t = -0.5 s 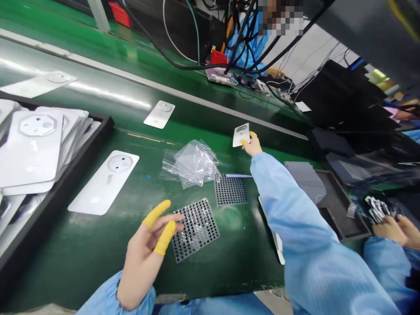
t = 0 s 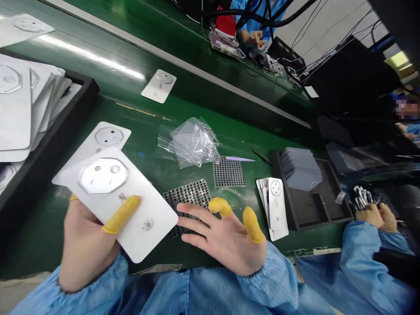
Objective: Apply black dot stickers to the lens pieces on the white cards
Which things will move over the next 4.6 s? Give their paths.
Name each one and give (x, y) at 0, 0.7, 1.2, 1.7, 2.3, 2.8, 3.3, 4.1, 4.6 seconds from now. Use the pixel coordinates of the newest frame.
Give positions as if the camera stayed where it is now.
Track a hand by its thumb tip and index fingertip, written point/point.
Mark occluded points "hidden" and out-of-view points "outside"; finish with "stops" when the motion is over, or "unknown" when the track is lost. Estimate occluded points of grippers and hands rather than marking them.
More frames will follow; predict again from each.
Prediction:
white card with octagonal lens piece: (122, 201) (129, 235) (167, 234) (165, 228) (164, 225) (171, 225) (172, 220) (130, 219) (174, 239)
sheet of black dot stickers: (188, 203) (192, 194) (188, 209) (189, 207) (194, 195) (194, 195) (194, 195) (190, 197) (191, 207)
left hand: (152, 193)/(127, 174) (143, 216)/(142, 210) (180, 222)/(182, 223) (174, 218)/(176, 214) (167, 226)/(154, 192) (167, 222)/(167, 192) unknown
right hand: (244, 204)/(203, 202) (195, 209)/(189, 202) (187, 222)/(178, 217) (183, 211)/(179, 209) (179, 225)/(170, 218) (180, 229)/(176, 220) (176, 233)/(173, 212) (192, 214)/(187, 202) (188, 217)/(178, 216)

